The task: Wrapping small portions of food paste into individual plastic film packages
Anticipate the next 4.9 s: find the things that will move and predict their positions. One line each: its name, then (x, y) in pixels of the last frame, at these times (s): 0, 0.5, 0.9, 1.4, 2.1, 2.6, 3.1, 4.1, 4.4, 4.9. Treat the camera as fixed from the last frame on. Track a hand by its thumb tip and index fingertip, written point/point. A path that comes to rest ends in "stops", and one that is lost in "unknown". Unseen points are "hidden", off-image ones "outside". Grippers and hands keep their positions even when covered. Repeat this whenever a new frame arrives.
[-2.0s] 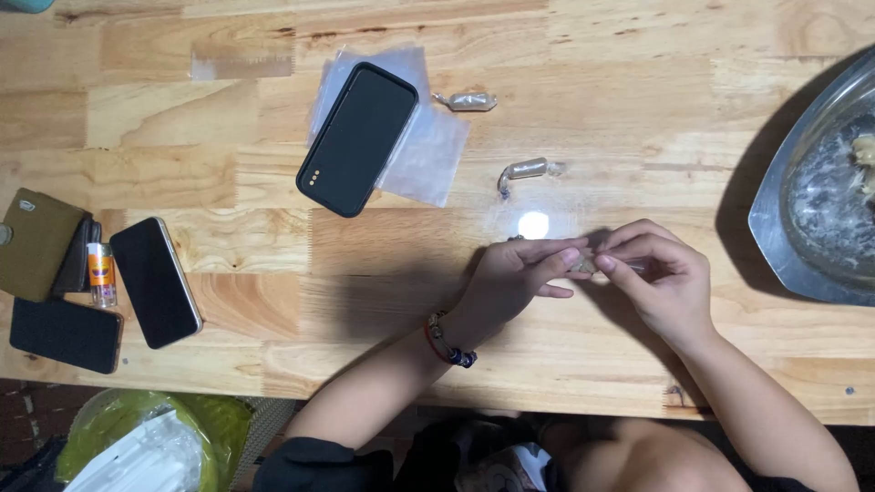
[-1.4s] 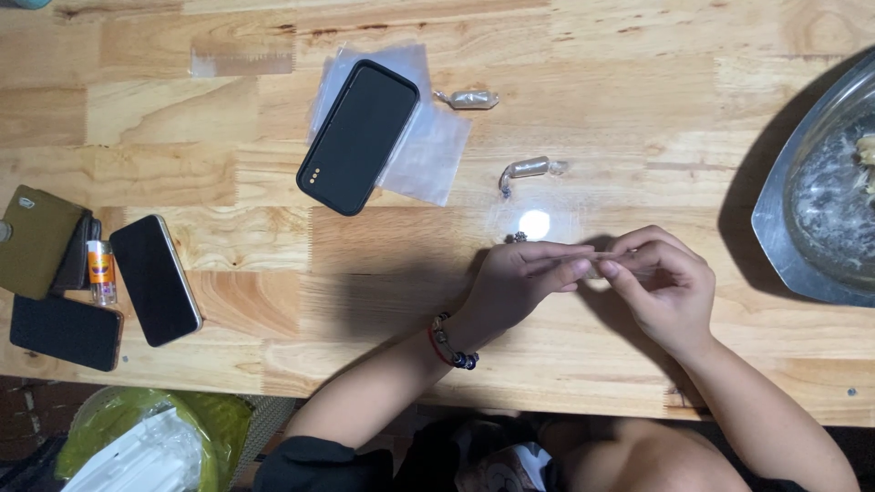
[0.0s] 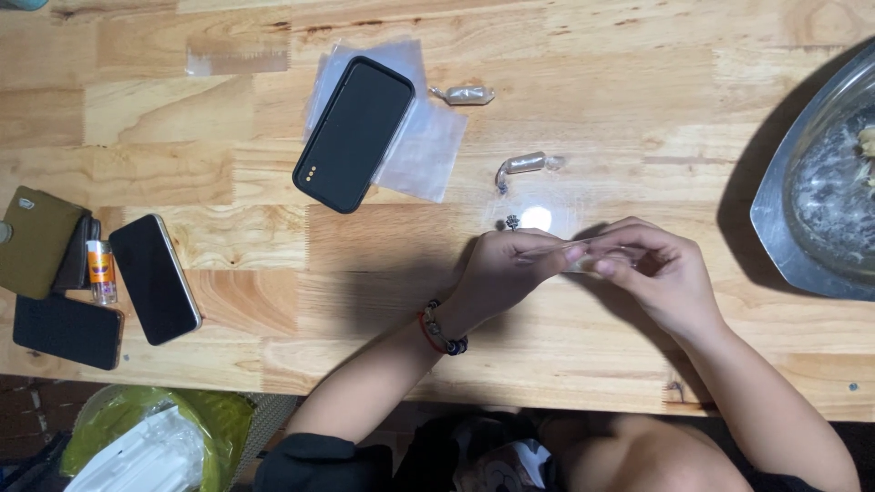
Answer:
right hand: (592, 265)/(594, 251) (581, 255)/(583, 247) (581, 251)/(581, 251) (597, 245)/(595, 244) (588, 263)/(591, 261) (594, 254)/(590, 258) (608, 240)/(591, 245) (595, 259)/(593, 278) (628, 260)/(593, 265) (642, 252)/(606, 264)

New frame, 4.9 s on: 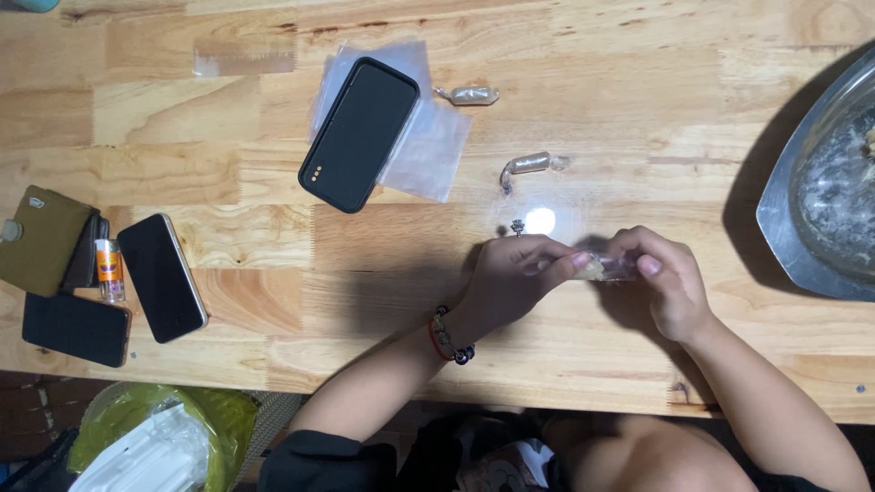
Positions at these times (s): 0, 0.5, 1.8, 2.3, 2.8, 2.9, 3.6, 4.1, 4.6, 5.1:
beige paste roll in clear film: (593, 268) (581, 260) (582, 264) (592, 256) (602, 248) (602, 251) (591, 244) (590, 237) (599, 234) (603, 240)
left hand: (578, 258)/(580, 253) (569, 237)/(589, 249) (578, 246)/(588, 243) (580, 255)/(586, 237) (584, 243)/(587, 231) (589, 247)/(592, 232) (584, 237)/(589, 230) (574, 230)/(587, 221) (582, 244)/(586, 229) (586, 255)/(596, 254)
right hand: (645, 252)/(609, 264) (679, 229)/(633, 202) (573, 268)/(580, 255) (583, 267)/(600, 253) (650, 225)/(663, 204) (607, 238)/(611, 203) (601, 242)/(596, 227) (606, 245)/(605, 230) (600, 248)/(614, 241) (636, 233)/(600, 245)

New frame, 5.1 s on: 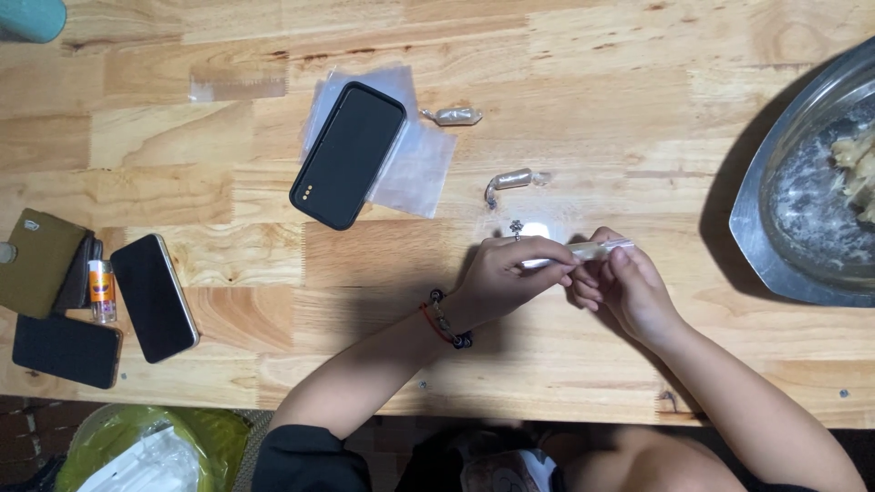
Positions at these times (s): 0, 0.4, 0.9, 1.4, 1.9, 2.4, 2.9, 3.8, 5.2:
beige paste roll in clear film: (585, 251) (585, 250) (577, 259) (584, 275) (587, 278) (584, 271) (583, 267) (584, 278) (584, 293)
left hand: (569, 266)/(578, 265) (573, 279)/(563, 194) (544, 249)/(583, 237) (549, 270)/(544, 299) (559, 271)/(545, 298) (545, 260)/(545, 295) (550, 261)/(546, 290) (547, 277)/(548, 308) (558, 285)/(545, 308)
right hand: (617, 245)/(584, 257) (621, 245)/(608, 269) (615, 252)/(592, 282) (630, 263)/(602, 291) (621, 276)/(605, 288) (632, 259)/(611, 291) (622, 281)/(602, 274) (627, 271)/(600, 299) (622, 292)/(610, 309)

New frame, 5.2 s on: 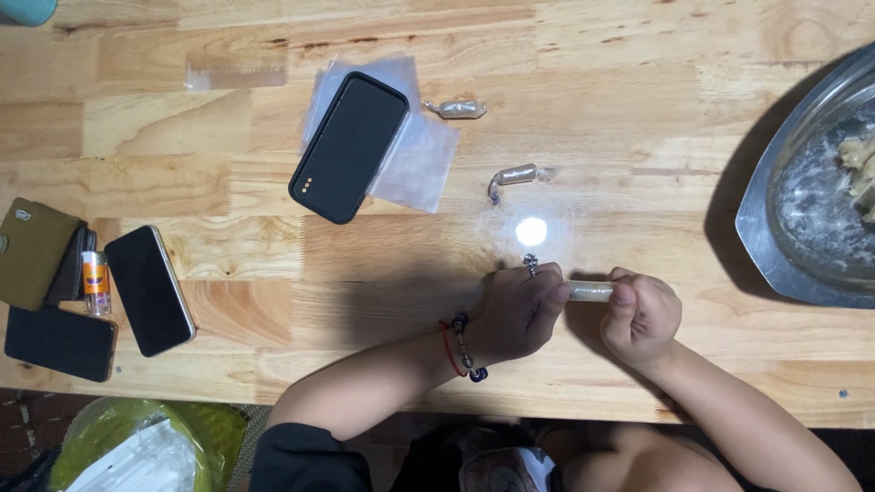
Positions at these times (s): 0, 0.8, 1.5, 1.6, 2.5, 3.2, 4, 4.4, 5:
beige paste roll in clear film: (589, 291) (592, 303) (609, 333) (604, 321) (580, 259) (582, 275) (581, 273) (581, 272) (590, 257)
left hand: (565, 283)/(550, 305) (566, 280)/(553, 306) (582, 312)/(585, 331) (579, 308)/(584, 321) (552, 254)/(542, 275) (604, 326)/(555, 236) (538, 265)/(576, 244) (545, 251)/(582, 236) (546, 306)/(563, 210)
right hand: (627, 290)/(614, 307) (633, 316)/(599, 324) (625, 347)/(593, 322) (642, 328)/(600, 309) (588, 270)/(588, 252) (583, 295)/(598, 277) (588, 286)/(596, 274) (582, 287)/(593, 275) (594, 267)/(604, 262)

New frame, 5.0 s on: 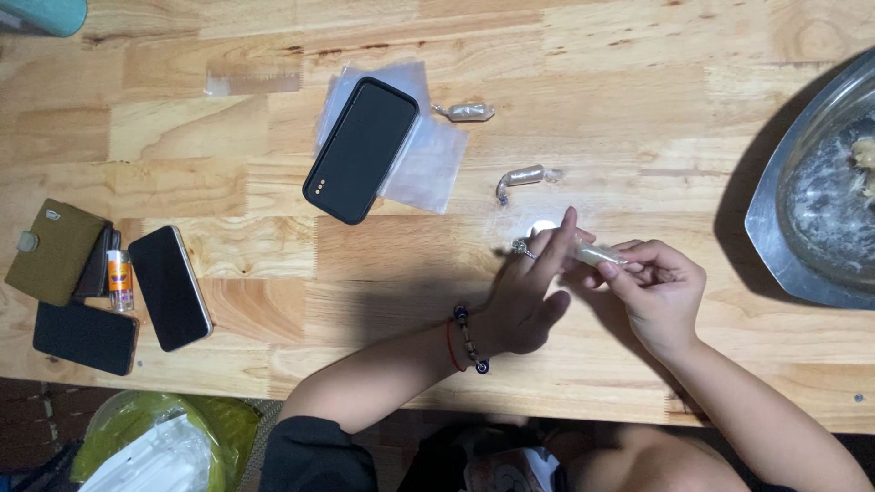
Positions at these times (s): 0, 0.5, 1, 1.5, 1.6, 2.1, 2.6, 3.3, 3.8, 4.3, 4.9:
beige paste roll in clear film: (596, 256) (599, 261) (592, 264) (590, 264) (590, 263) (596, 252) (589, 249) (581, 251) (575, 235) (559, 239) hidden
wrapped paste package with twisted ends: (469, 112) (469, 112) (469, 112) (469, 112) (469, 112) (469, 112) (469, 112) (469, 112) (469, 112) (469, 112) (471, 82)
left hand: (551, 302)/(569, 209) (581, 272)/(595, 246) (583, 272)/(583, 234) (578, 266)/(587, 246) (581, 267)/(586, 249) (589, 264)/(592, 244) (586, 260)/(586, 237) (580, 263)/(579, 243) (573, 243)/(575, 229) (560, 246)/(552, 243) (565, 242)/(558, 230)
right hand: (601, 266)/(611, 261) (598, 272)/(605, 261) (587, 287)/(605, 253) (593, 277)/(605, 253) (595, 274)/(606, 254) (600, 257)/(605, 242) (593, 261)/(599, 242) (595, 259)/(586, 230) (648, 233)/(623, 216) (453, 164)/(460, 153) (444, 160)/(454, 157)

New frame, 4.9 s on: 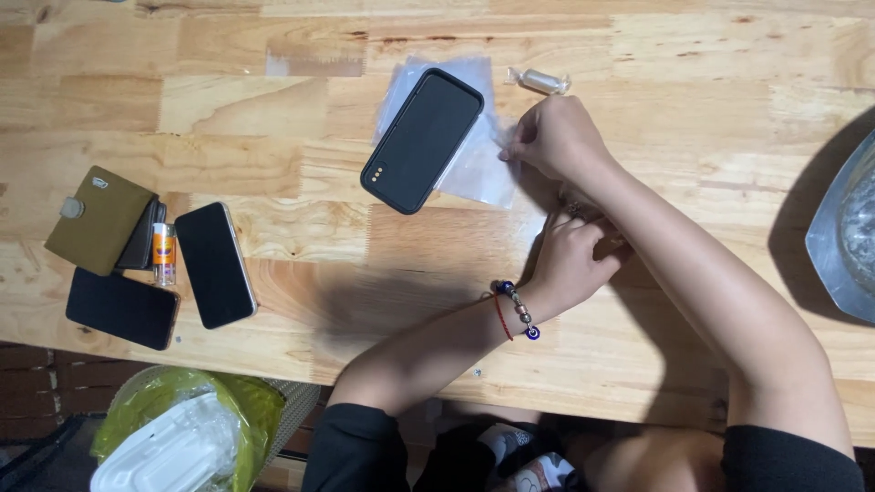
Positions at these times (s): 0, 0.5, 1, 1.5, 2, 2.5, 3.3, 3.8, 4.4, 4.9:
beige paste roll in clear film: hidden hidden (632, 234) (629, 236) (642, 237) (668, 271) (664, 259) (663, 260) (644, 216) (658, 246)
clear plastic film sheet: (481, 164) (496, 150) (515, 146) (514, 157) (618, 110) (733, 218) (687, 241) (695, 235) (679, 215) (669, 228)
left hand: (629, 246)/(622, 234) (630, 244)/(621, 242) (630, 241)/(624, 228) (631, 246)/(620, 229) (645, 241)/(642, 230) (660, 280)/(667, 268) (658, 265)/(675, 254) (655, 269)/(666, 252) (640, 227)/(645, 208) (657, 256)/(663, 240)
right hand: (509, 157)/(520, 154) (527, 108)/(526, 89) (538, 102)/(537, 111) (504, 121)/(513, 139) (636, 66)/(632, 70) (798, 179)/(796, 177) (712, 223)/(707, 232) (716, 216)/(708, 214) (702, 209)/(704, 195) (678, 226)/(692, 206)

